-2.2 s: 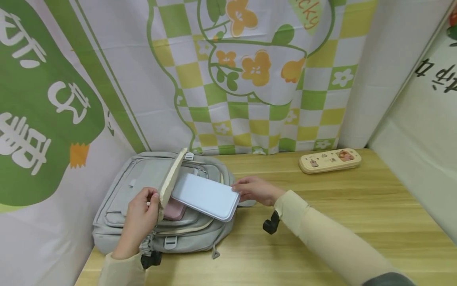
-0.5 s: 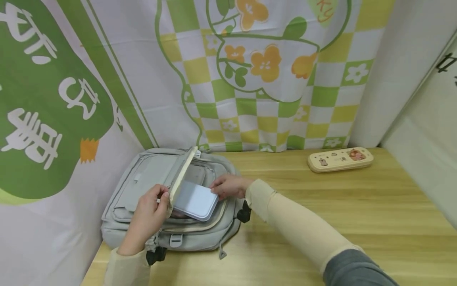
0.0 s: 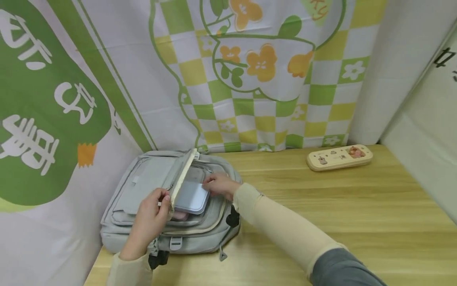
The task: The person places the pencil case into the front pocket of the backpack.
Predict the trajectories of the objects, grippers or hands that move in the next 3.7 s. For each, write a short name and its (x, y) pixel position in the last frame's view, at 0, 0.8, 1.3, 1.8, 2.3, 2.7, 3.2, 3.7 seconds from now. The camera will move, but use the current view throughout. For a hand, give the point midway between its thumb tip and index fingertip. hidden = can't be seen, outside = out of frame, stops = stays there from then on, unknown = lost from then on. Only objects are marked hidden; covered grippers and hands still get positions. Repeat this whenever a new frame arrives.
right hand: (205, 186) (198, 190) (195, 190) (223, 177) (255, 167) (284, 160) (319, 156) (342, 152)

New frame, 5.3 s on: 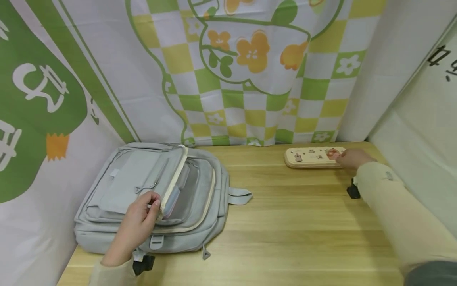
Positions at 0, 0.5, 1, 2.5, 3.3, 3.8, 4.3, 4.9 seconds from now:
cream cartoon pencil case: (316, 157) (314, 162) (312, 166) (303, 175) (254, 170) (220, 170) (198, 173) (194, 175)
left hand: (165, 201) (166, 201) (164, 201) (164, 201) (159, 196) (153, 193) (155, 193) (166, 197)

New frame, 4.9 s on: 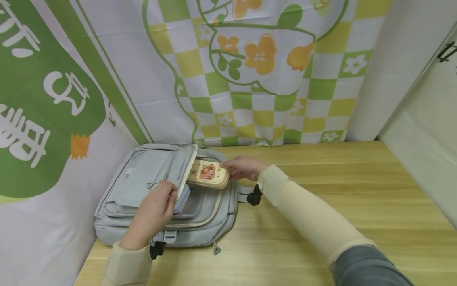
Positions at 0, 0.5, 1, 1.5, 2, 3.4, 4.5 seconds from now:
right hand: (224, 167) (215, 168) (218, 169) (212, 166) (203, 166) (205, 175) (281, 185)

